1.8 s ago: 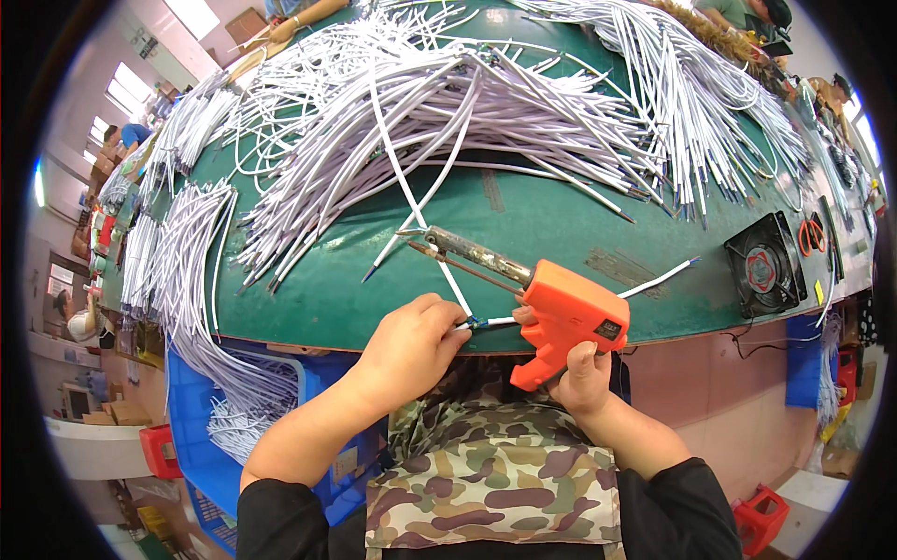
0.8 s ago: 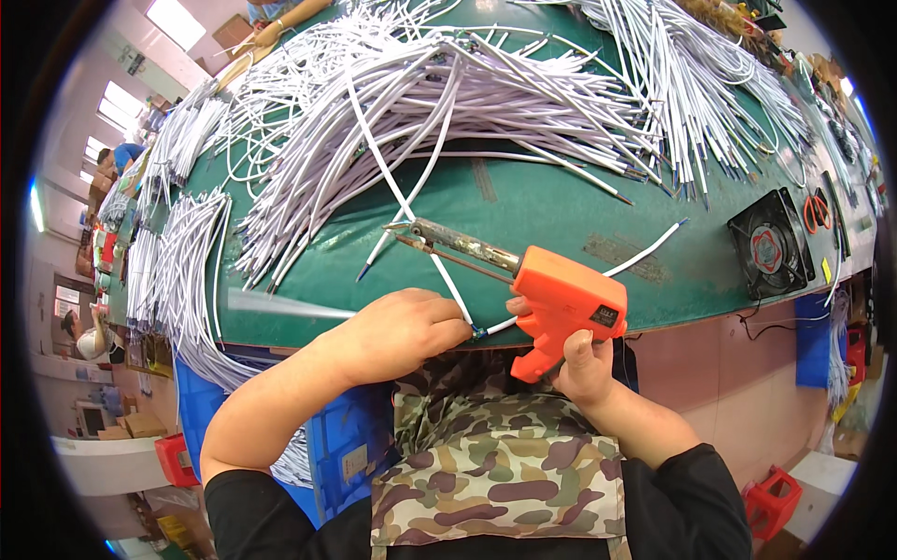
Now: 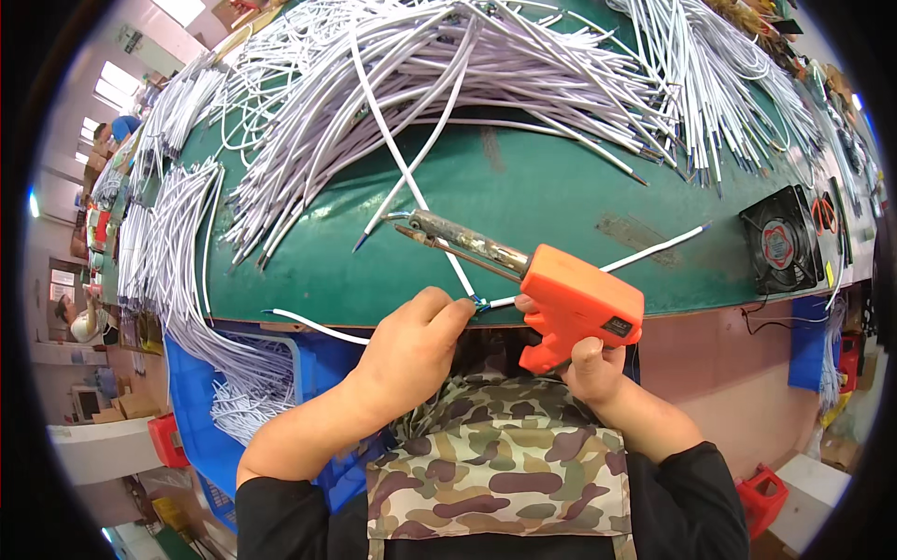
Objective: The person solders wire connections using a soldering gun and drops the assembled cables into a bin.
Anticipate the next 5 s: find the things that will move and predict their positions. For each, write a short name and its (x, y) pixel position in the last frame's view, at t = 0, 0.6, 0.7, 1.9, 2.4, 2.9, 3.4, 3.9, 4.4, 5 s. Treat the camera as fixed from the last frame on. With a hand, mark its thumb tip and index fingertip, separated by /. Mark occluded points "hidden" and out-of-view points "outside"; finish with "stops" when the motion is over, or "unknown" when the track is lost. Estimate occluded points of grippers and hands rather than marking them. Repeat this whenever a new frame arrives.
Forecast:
orange soldering gun: (555, 280) (598, 379) (596, 378) (590, 380) (617, 380) (654, 369) (745, 354) (834, 385) (650, 252) (569, 246)
three-branch white cable assembly: (479, 304) (478, 300) (478, 300) (479, 300) (478, 300) (465, 304) (294, 231) (222, 193) (519, 259) (507, 272)
left hand: (447, 327)/(466, 309) (447, 330)/(467, 307) (447, 330)/(467, 307) (451, 330)/(469, 309) (448, 330)/(468, 310) (470, 327)/(487, 293) (277, 305)/(278, 293) (177, 183)/(203, 182) (496, 261)/(503, 256) (477, 284)/(483, 256)
right hand: (587, 352)/(549, 282) (594, 440)/(608, 369) (592, 439)/(606, 369) (594, 433)/(591, 383) (607, 440)/(627, 369) (638, 428)/(664, 358) (739, 411)/(719, 366) (812, 450)/(812, 355) (680, 334)/(615, 253) (598, 321)/(555, 250)

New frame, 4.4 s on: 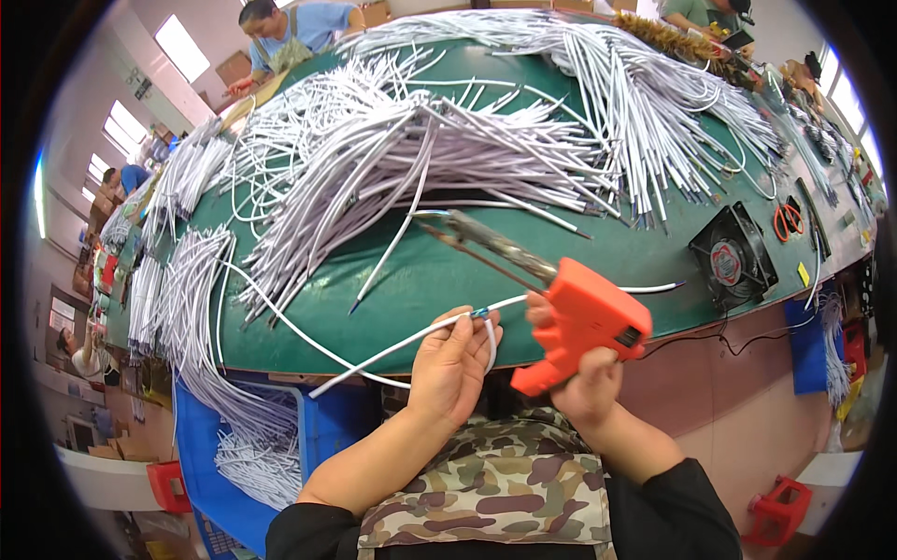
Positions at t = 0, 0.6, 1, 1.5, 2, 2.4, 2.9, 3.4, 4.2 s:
orange soldering gun: (577, 294) (513, 298) (515, 303) (585, 365) (581, 373) (572, 379) (569, 380) (567, 380) (574, 383)
three-branch white cable assembly: (481, 314) (473, 325) (476, 327) (478, 330) (476, 333) stops
left hand: (462, 317)/(468, 312) (449, 336)/(452, 313) (445, 346)/(462, 329) (449, 345)/(463, 330) (447, 344)/(460, 333) stops
right hand: (606, 355)/(554, 300) (536, 353)/(507, 303) (541, 357)/(508, 308) (587, 419)/(580, 378) (587, 427)/(582, 390) (578, 431)/(581, 387) (574, 432)/(576, 390) (569, 436)/(574, 387) (575, 440)/(582, 392)

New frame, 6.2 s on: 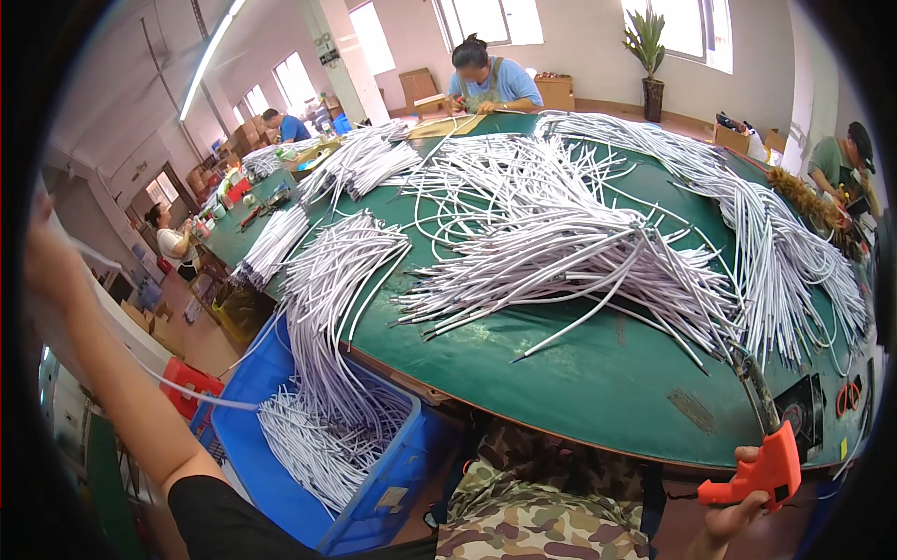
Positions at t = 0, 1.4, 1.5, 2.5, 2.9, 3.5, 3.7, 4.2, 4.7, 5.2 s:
orange soldering gun: (775, 451) (747, 443) (746, 443) (790, 509) (699, 439) (672, 405) (647, 387) (641, 382) (681, 462) (698, 491)
three-branch white cable assembly: hidden hidden (632, 226) (611, 398) (597, 420) (589, 427) (595, 426) (589, 421) (589, 421) (627, 422)
right hand: (767, 498)/(767, 448) (738, 491)/(747, 446) (737, 491)/(745, 448) outside/(785, 488) (701, 483)/(687, 443) (676, 461)/(658, 411) (671, 438)/(629, 395) (659, 421)/(635, 386) (684, 506)/(677, 461) (698, 527)/(688, 491)

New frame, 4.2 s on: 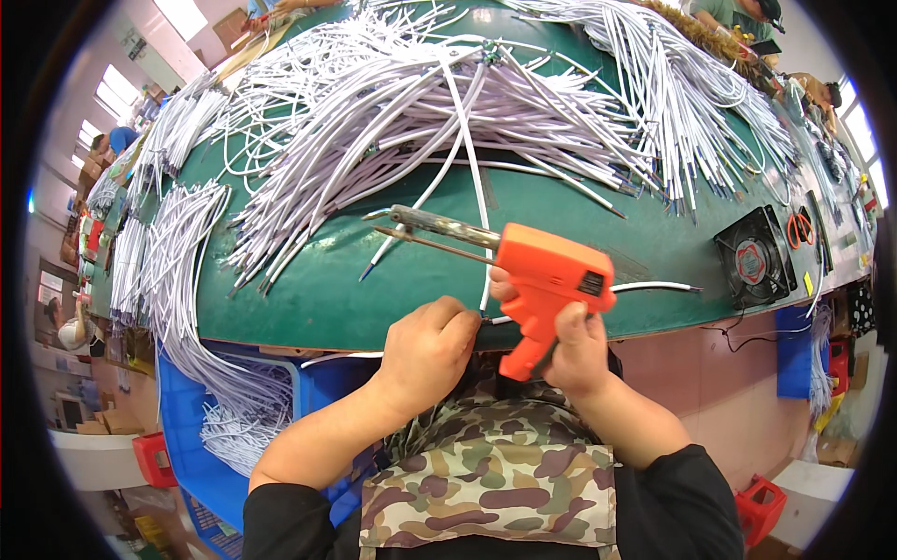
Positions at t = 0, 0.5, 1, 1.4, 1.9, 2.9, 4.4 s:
orange soldering gun: (530, 258) (627, 345) (661, 372) (624, 393) (607, 396) (601, 399) (631, 391)
three-branch white cable assembly: (484, 319) (484, 319) (535, 305) stops
left hand: (468, 330)/(471, 324) (463, 329)/(476, 320) (512, 319)/(525, 309) (501, 323)/(527, 309) (505, 328)/(527, 306) (502, 322)/(526, 306) (503, 321)/(530, 307)
right hand: (576, 310)/(524, 262) (652, 406)/(620, 341) (677, 422)/(648, 370) (622, 444)/(630, 388) (597, 452)/(620, 390) (583, 448)/(620, 390) (619, 447)/(639, 388)

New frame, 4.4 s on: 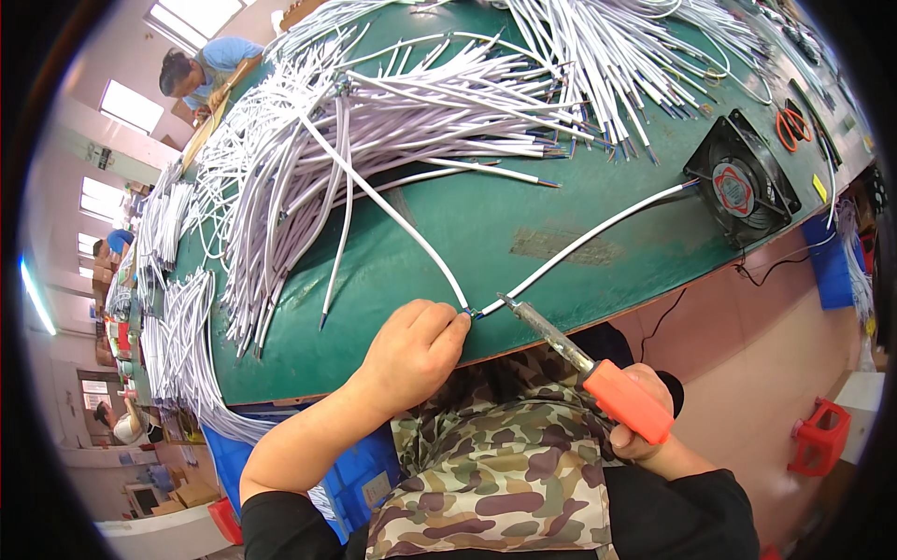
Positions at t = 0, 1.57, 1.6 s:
orange soldering gun: (608, 384) (711, 295) (681, 281)
three-branch white cable assembly: (472, 314) (450, 266) (449, 264)
left hand: (452, 337)/(470, 318) (441, 262)/(457, 262) (447, 264)/(464, 264)
right hand: (603, 449)/(619, 378) (739, 423)/(684, 280) (716, 407)/(650, 272)

